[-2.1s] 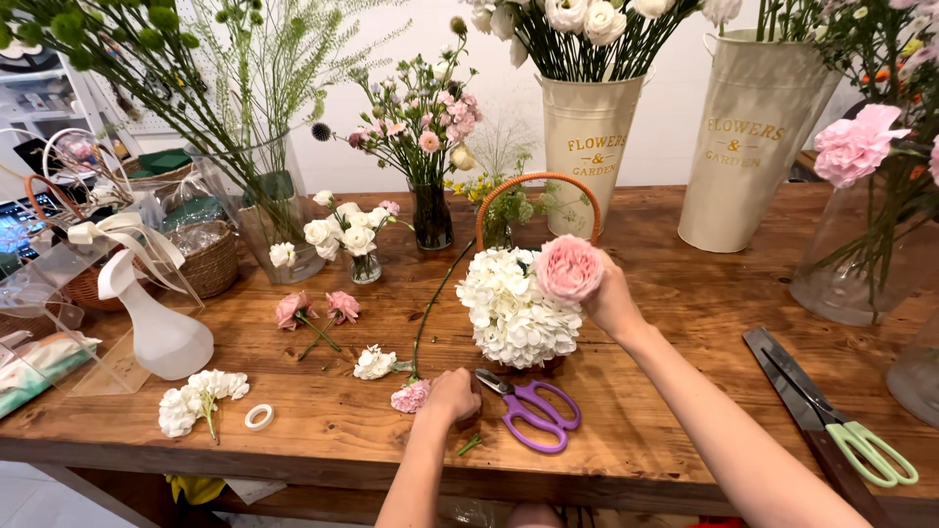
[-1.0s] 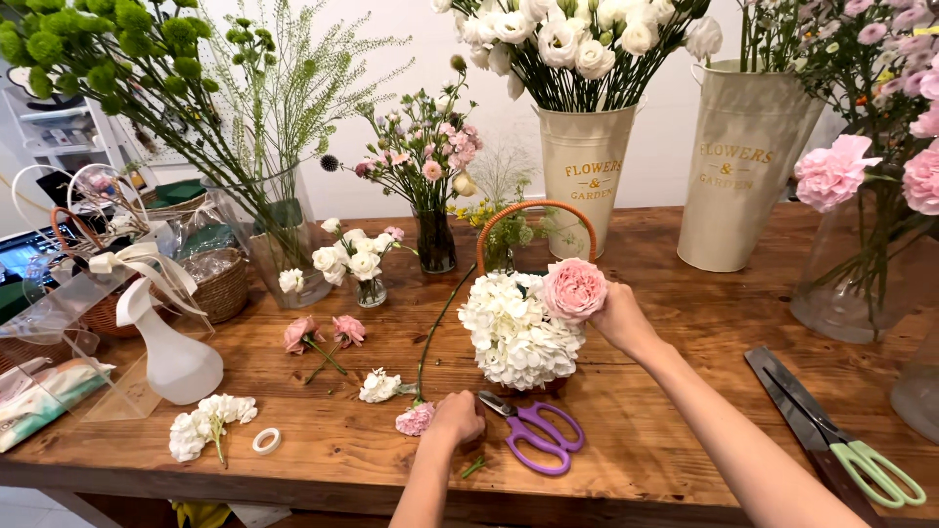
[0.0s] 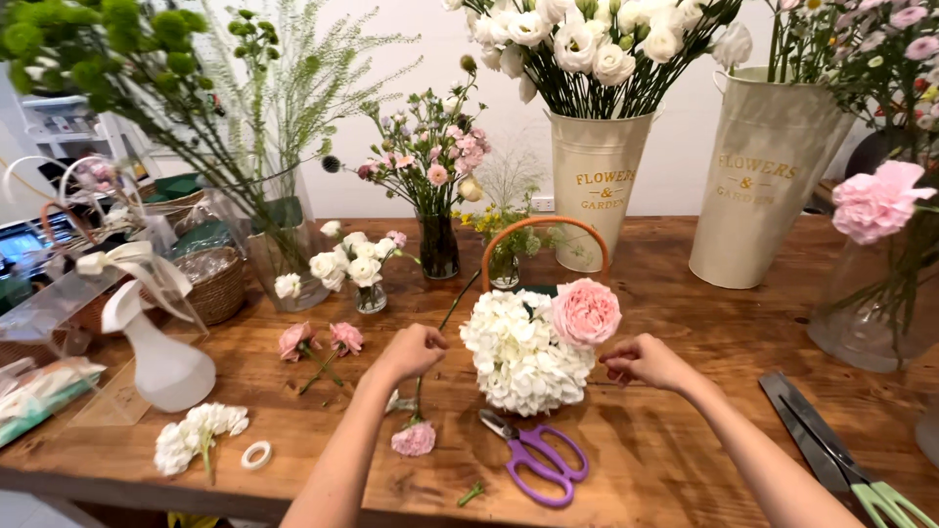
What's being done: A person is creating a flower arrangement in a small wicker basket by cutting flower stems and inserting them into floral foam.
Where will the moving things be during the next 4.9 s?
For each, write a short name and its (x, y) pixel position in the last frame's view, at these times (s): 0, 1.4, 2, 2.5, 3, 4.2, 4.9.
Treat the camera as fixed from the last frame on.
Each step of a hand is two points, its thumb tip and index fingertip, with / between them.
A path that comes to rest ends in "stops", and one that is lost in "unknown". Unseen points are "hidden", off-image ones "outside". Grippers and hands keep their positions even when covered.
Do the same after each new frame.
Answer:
purple-handled scissors: (537, 458) (537, 458) (537, 458) (537, 458) (527, 460) (538, 473) (492, 451)
small glass vase of yellow flowers and greenery: (503, 249) (507, 249) (485, 290) (432, 342) (408, 368) stops
left hand: (446, 355)/(450, 349) (492, 270)/(485, 258) (485, 318)/(477, 306) (440, 363)/(423, 362) (365, 394)/(372, 386) (378, 391)/(380, 377) (380, 356)/(383, 355)
right hand: (608, 365)/(600, 363) (689, 497)/(695, 501) (602, 387)/(609, 387) (584, 419)/(591, 418) (527, 483)/(527, 429) (510, 459)/(538, 460) (479, 449)/(477, 449)

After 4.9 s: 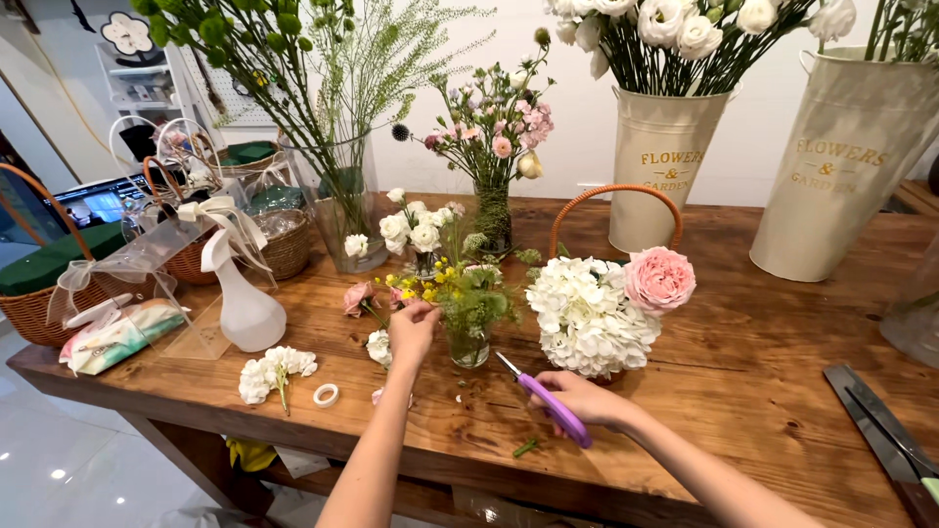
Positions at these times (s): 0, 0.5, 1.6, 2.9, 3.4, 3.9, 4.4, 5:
purple-handled scissors: (546, 400) (521, 391) (514, 403) (559, 439) (543, 411) (532, 387) (532, 385) (525, 380)
thin green stem cutting: hidden hidden (366, 299) (443, 369) (434, 296) (461, 251) hidden hidden
left hand: (439, 310)/(440, 309) (469, 330)/(469, 323) (382, 310)/(388, 310) (450, 369)/(452, 369) (448, 293)/(450, 295) (475, 263)/(473, 265) (438, 280)/(428, 273) (483, 330)/(472, 327)
right hand: (531, 401)/(528, 402) (504, 392)/(504, 392) (491, 398)/(495, 401) (525, 416)/(538, 437) (517, 398)/(514, 389) (510, 372)/(513, 371) (513, 363)/(516, 399) (502, 350)/(503, 377)

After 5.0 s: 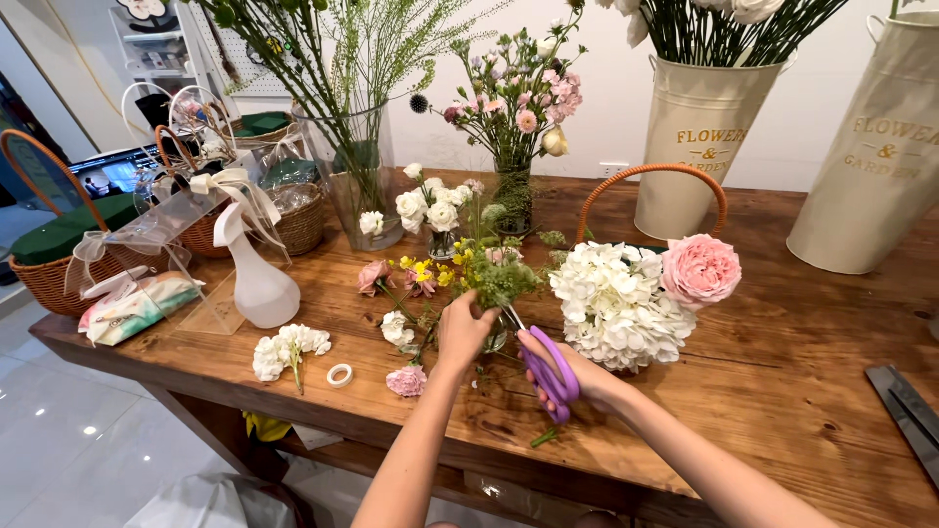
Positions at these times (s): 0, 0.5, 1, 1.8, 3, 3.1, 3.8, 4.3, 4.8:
purple-handled scissors: (543, 367) (533, 355) (514, 355) (524, 342) (543, 399) (547, 399) (612, 393) (590, 400) (608, 424)
green lace flower sprig: hidden hidden hidden (451, 297) (487, 374) (494, 376) (509, 371) (524, 366) (482, 350)
left hand: (499, 312)/(488, 309) (471, 284)/(473, 292) (462, 281)/(469, 284) (447, 303)/(455, 270) (478, 359)/(465, 336) (481, 357)/(468, 337) (524, 376)/(499, 362) (567, 379)/(566, 380) (505, 357)/(507, 347)
right hand: (519, 335)/(519, 361) (513, 331)/(508, 351) (493, 333)/(492, 347) (505, 314)/(503, 337) (518, 375)/(519, 372) (517, 380)/(521, 382) (613, 411)/(599, 378) (571, 410)/(572, 367) (575, 403)/(572, 405)

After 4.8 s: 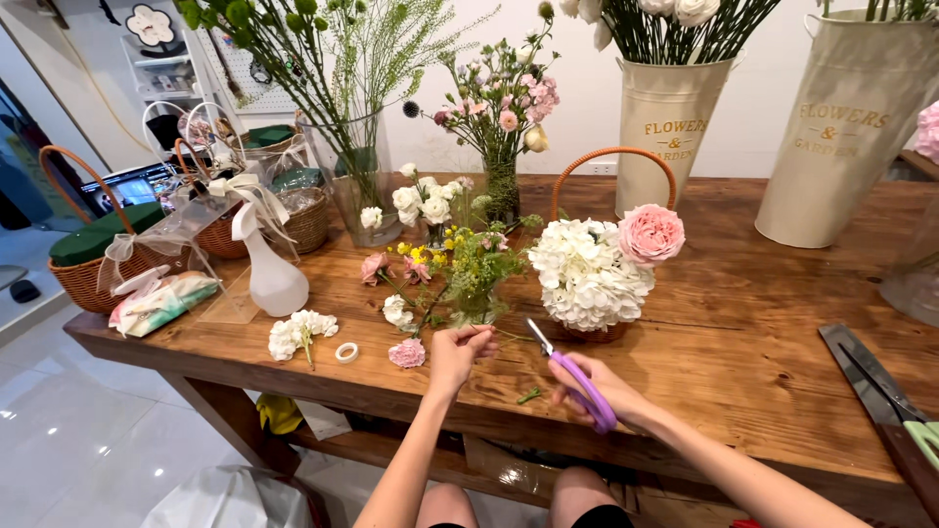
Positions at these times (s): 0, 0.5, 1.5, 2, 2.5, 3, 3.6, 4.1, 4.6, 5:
purple-handled scissors: (577, 381) (560, 396) (567, 389) (560, 387) (577, 390) (621, 400) (626, 404) (630, 404) (557, 367) (557, 360)
green lace flower sprig: (469, 329) (473, 325) (485, 331) (494, 333) (497, 334) (522, 321) (540, 312) (498, 309) (494, 318) (501, 317)
left hand: (490, 333)/(492, 326) (498, 329)/(500, 325) (498, 332)/(500, 334) (508, 334)/(511, 338) (507, 334)/(510, 334) (546, 348)/(548, 348) (560, 324)/(562, 324) (512, 331)/(514, 335) (497, 329)/(495, 334) (506, 335)/(503, 339)
right hand: (549, 366)/(549, 371) (558, 344)/(535, 398) (546, 389)/(545, 377) (528, 389)/(559, 385) (549, 391)/(570, 387) (582, 376)/(585, 354) (566, 353)/(555, 351) (611, 414)/(617, 378) (550, 319)/(529, 367) (557, 306)/(524, 357)

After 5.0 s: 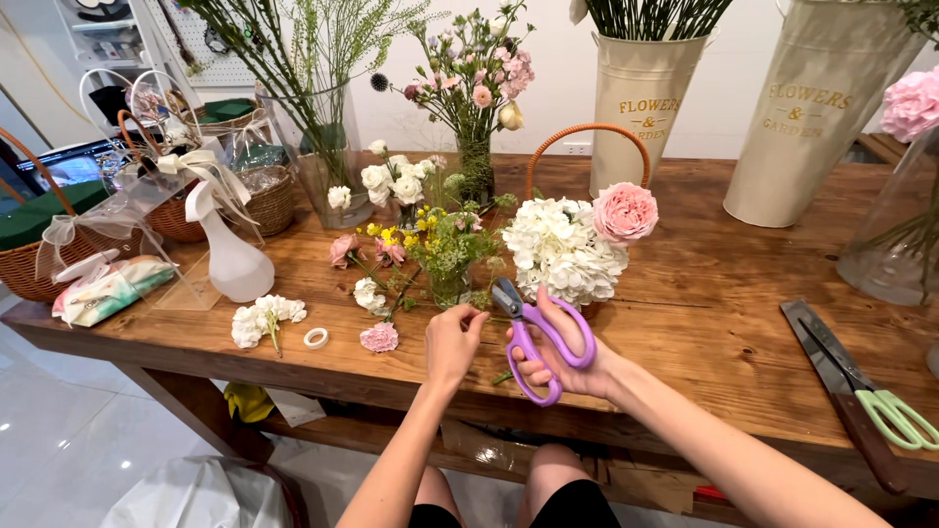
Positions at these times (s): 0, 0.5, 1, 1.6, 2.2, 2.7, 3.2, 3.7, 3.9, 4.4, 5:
purple-handled scissors: (540, 340) (544, 336) (547, 337) (564, 360) (596, 379) stops
green lace flower sprig: (481, 298) (486, 296) (489, 297) (476, 298) (577, 302) (639, 279) (695, 176) (672, 167) (674, 163) (665, 158) (655, 158)
left hand: (486, 315)/(483, 320) (491, 317)/(487, 321) (492, 318)/(489, 322) (479, 310)/(478, 311) (569, 304)/(576, 309) (601, 297)/(604, 277) (488, 300)/(497, 292) (484, 293)/(494, 286) (487, 295)/(498, 290) (490, 296)/(501, 289) (493, 301)/(503, 292)
right hand: (540, 285)/(506, 338) (541, 280)/(515, 335) (535, 284)/(520, 339) (533, 356)/(548, 358) (580, 345)/(569, 340) (620, 303)/(611, 292) (648, 225)/(648, 214) (626, 236)/(621, 222) (626, 233)/(621, 219) (618, 230)/(611, 222) (621, 237)/(621, 244)

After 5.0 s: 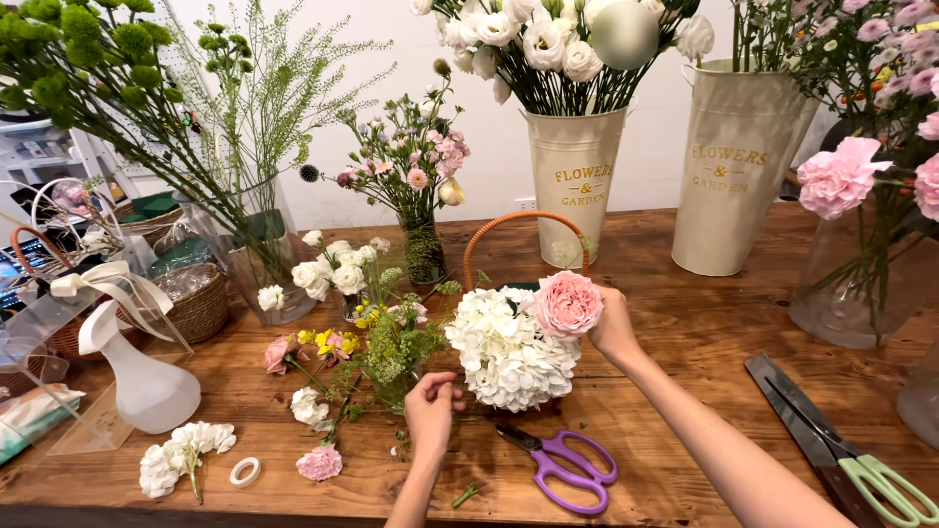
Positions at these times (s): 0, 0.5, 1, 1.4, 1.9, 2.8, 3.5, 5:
purple-handled scissors: (565, 466) (565, 466) (565, 466) (565, 466) (565, 466) (565, 466) (552, 471) (445, 444)
wicker basket with white hydrangea: (516, 345) (516, 345) (516, 345) (516, 345) (516, 345) (544, 345) stops
green lace flower sprig: (577, 252) (585, 260) (590, 264) (595, 270) (605, 274) stops
left hand: (448, 389)/(457, 377) (447, 391)/(457, 380) (448, 393)/(457, 382) (449, 393)/(459, 383) (446, 393)/(453, 383) (502, 398)/(514, 377) (391, 416)/(402, 406) (333, 339)/(337, 337)
right hand: (570, 306)/(572, 314) (586, 312)/(572, 307) (588, 318)/(578, 317) (575, 319)/(574, 310) (595, 313)/(588, 308) (627, 315)/(616, 319) (555, 485)/(541, 437) (422, 423)/(427, 430)

